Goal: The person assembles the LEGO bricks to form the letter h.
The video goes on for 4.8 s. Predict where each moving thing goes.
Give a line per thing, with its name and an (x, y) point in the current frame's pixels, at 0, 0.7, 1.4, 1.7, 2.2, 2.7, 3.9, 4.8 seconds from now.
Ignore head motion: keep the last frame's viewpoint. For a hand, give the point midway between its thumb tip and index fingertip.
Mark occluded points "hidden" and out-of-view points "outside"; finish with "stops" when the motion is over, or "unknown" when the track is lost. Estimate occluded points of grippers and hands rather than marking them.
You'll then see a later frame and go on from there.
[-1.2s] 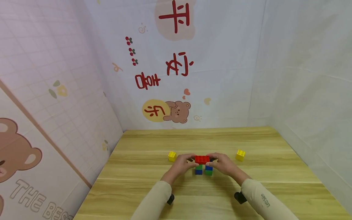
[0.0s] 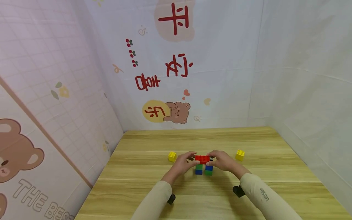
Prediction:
long red brick: (202, 159) (203, 160) (203, 159) (203, 159) (203, 160) (203, 160) (195, 160) (193, 160)
green-on-blue brick stack: (199, 169) (199, 169) (199, 169) (199, 169) (199, 169) (199, 169) (192, 170) (190, 170)
blue-on-green brick stack: (209, 169) (209, 169) (210, 168) (210, 168) (210, 169) (210, 169) (202, 169) (200, 169)
left hand: (199, 160) (200, 162) (200, 161) (201, 161) (201, 161) (201, 162) (192, 162) (189, 163)
right hand: (206, 163) (207, 162) (210, 164) (207, 160) (207, 161) (207, 162) (199, 162) (200, 162)

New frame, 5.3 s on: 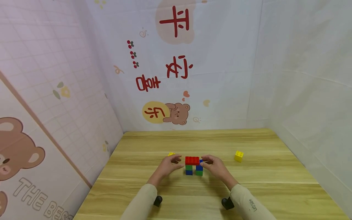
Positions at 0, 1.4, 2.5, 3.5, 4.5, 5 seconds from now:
left hand: (182, 162) (165, 153) (170, 156) (168, 160) (169, 154) (173, 150)

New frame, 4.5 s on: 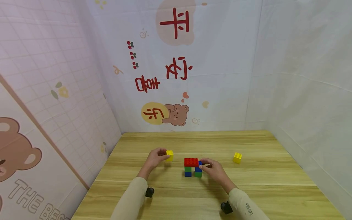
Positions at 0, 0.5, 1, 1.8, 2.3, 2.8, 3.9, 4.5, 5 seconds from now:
yellow square brick: (170, 155) (173, 152) (180, 151) (186, 154) (188, 157) stops
left hand: (168, 155) (172, 151) (178, 152) (185, 155) (186, 156) stops

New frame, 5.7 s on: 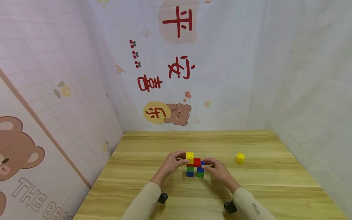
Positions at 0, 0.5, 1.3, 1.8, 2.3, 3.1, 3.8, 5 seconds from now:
yellow square brick: (240, 158) (240, 158) (240, 158) (240, 158) (240, 158) (240, 155) (220, 151) (199, 147)
right hand: (203, 165) (213, 159) (242, 149) (248, 155) (245, 157) (243, 156) (223, 151) (200, 148)

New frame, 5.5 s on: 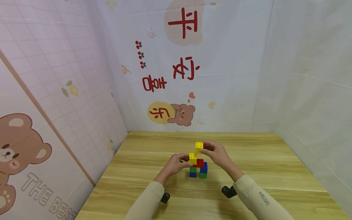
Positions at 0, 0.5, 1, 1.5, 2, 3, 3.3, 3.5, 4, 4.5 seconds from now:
yellow square brick: (199, 148) (196, 149) (193, 150) stops
right hand: (200, 149) (196, 150) (194, 152) stops

